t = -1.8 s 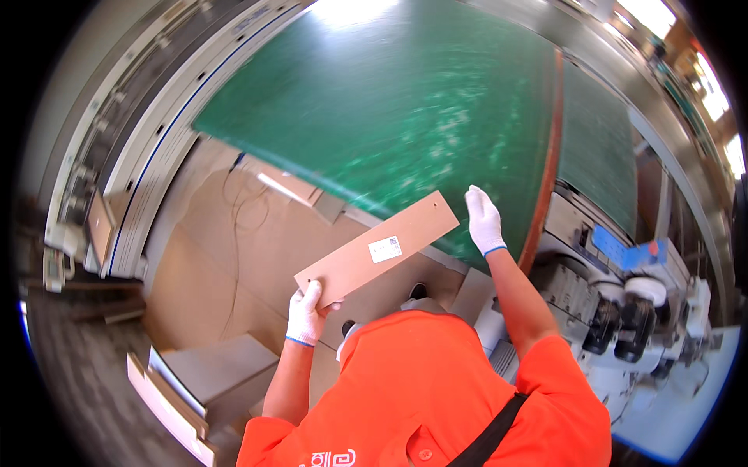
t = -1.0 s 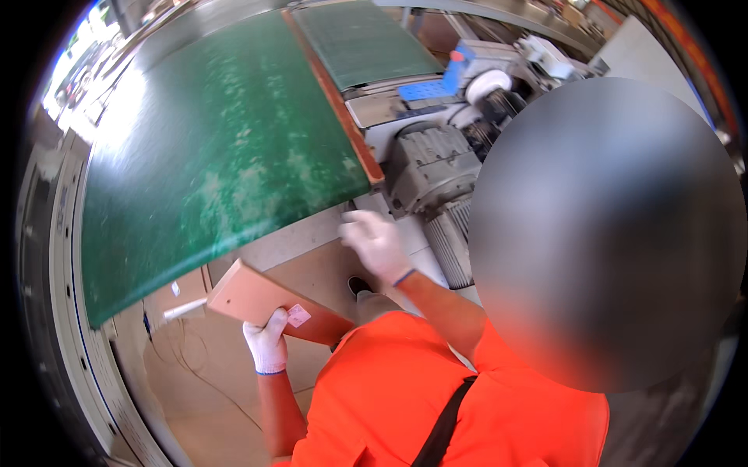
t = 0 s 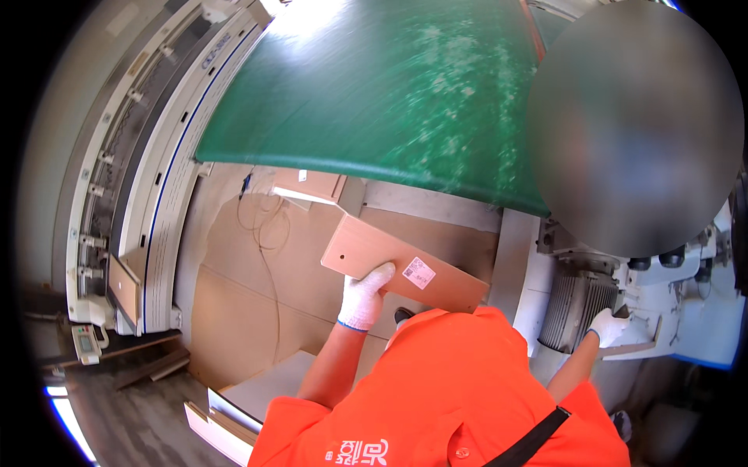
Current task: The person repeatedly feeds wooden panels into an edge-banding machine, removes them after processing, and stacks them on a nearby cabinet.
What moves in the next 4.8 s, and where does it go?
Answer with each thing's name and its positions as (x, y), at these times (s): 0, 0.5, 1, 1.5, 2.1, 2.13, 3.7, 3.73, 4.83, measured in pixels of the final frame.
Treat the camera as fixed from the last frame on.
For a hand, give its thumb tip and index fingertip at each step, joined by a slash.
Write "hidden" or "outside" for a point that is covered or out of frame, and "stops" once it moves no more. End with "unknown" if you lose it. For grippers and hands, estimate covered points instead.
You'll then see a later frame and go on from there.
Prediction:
short wooden panel with label: (406, 270) (384, 282) (381, 293) (383, 275) (383, 296) (382, 282) (319, 281) (319, 281) (343, 262)
dark metal scraper blade: (621, 312) (418, 279) (403, 283) (424, 275) (384, 259) (401, 254) (335, 308) (327, 308) (325, 249)
left hand: (387, 268)/(383, 247) (398, 294)/(398, 278) (419, 306)/(409, 273) (405, 297)/(401, 270) (418, 297)/(406, 266) (414, 295)/(402, 265) (327, 271)/(356, 259) (325, 271)/(354, 256) (309, 255)/(330, 246)
right hand: (609, 309)/(621, 314) (419, 297)/(418, 259) (409, 303)/(406, 265) (425, 293)/(429, 255) (391, 283)/(390, 235) (397, 276)/(401, 227) (339, 329)/(330, 278) (332, 328)/(321, 277) (308, 249)/(309, 225)

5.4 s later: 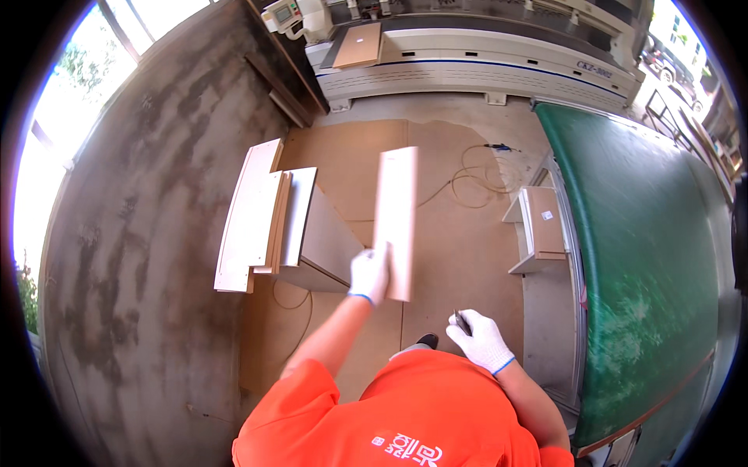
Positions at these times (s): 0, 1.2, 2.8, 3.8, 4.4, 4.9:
dark metal scraper blade: (463, 323) (539, 357) (587, 444) (598, 435) (600, 435) (599, 458)
left hand: (383, 244)/(386, 260) (536, 321)/(545, 310) unknown
right hand: (458, 322)/(464, 317) (533, 349)/(525, 339) (601, 431)/(596, 436) (603, 427)/(599, 428) (603, 427)/(600, 428) (598, 454)/(598, 457)

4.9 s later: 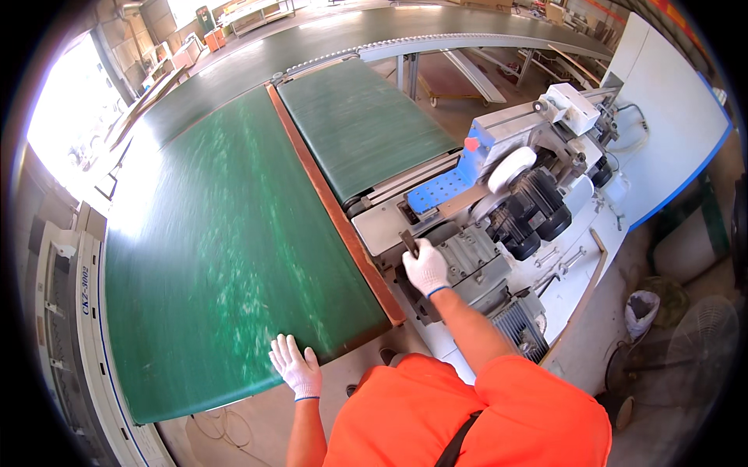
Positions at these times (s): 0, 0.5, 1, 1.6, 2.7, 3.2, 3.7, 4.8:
dark metal scraper blade: (411, 245) (409, 234) (366, 248) (360, 359) (299, 392) outside outside outside
short wooden panel with label: hidden (440, 214) (403, 228) (299, 324) (312, 457) outside outside outside
right hand: (406, 254)/(411, 248) (417, 238)/(418, 230) (383, 250)/(377, 243) (342, 360)/(348, 353) (282, 387)/(288, 390) outside outside outside

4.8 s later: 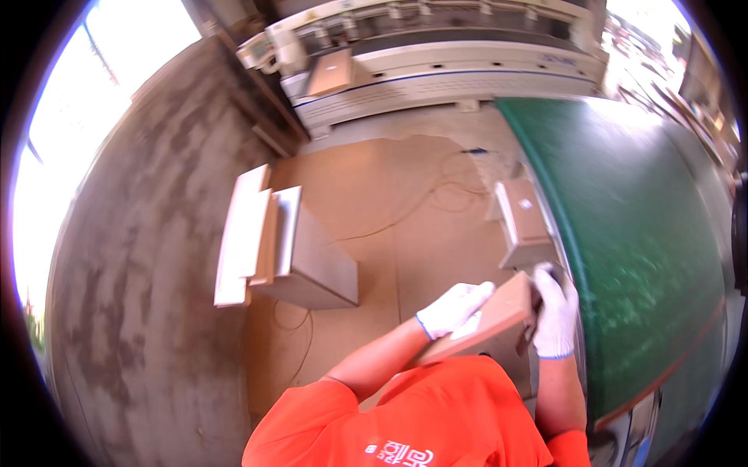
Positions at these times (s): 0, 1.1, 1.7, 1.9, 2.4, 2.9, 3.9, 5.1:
dark metal scraper blade: (538, 304) (501, 330) (508, 333) (507, 342) (514, 354) (537, 358) (638, 388) outside
short wooden panel with label: (477, 330) (247, 237) (247, 252) (250, 249) (253, 248) hidden hidden hidden
long narrow wooden strip: hidden hidden hidden hidden hidden (694, 397) (697, 346) (671, 293)
left hand: (486, 287)/(484, 306) (265, 253)/(244, 251) (239, 297)/(232, 306) (237, 296)/(239, 301) (274, 281)/(274, 283) (346, 294)/(340, 291) (490, 328)/(488, 329) (628, 304)/(623, 316)
right hand: (533, 275)/(530, 278) (495, 298)/(497, 298) (502, 300)/(503, 302) (502, 307)/(503, 309) (510, 322)/(511, 321) (544, 341)/(534, 345) (631, 387)/(637, 396) outside

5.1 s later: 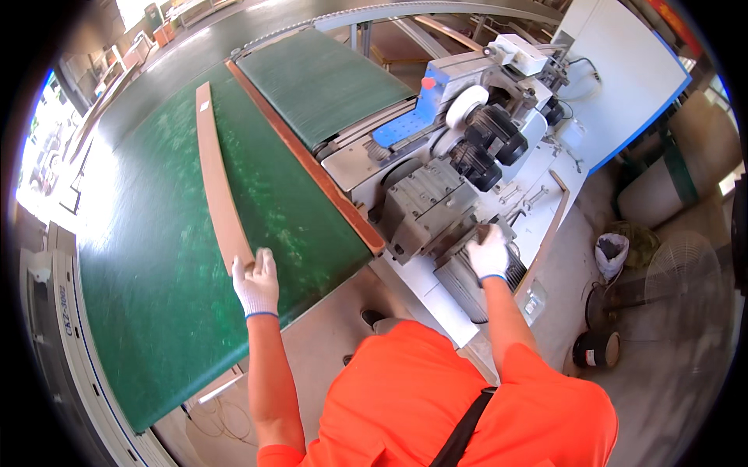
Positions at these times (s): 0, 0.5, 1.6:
dark metal scraper blade: (483, 233) (514, 245) hidden
long narrow wooden strip: (216, 181) (206, 136) (206, 136)
left hand: (238, 258)/(253, 252) (261, 289)/(270, 280) (318, 398)/(320, 396)
right hand: (473, 244)/(489, 230) (507, 252)/(522, 249) (327, 338)/(312, 324)

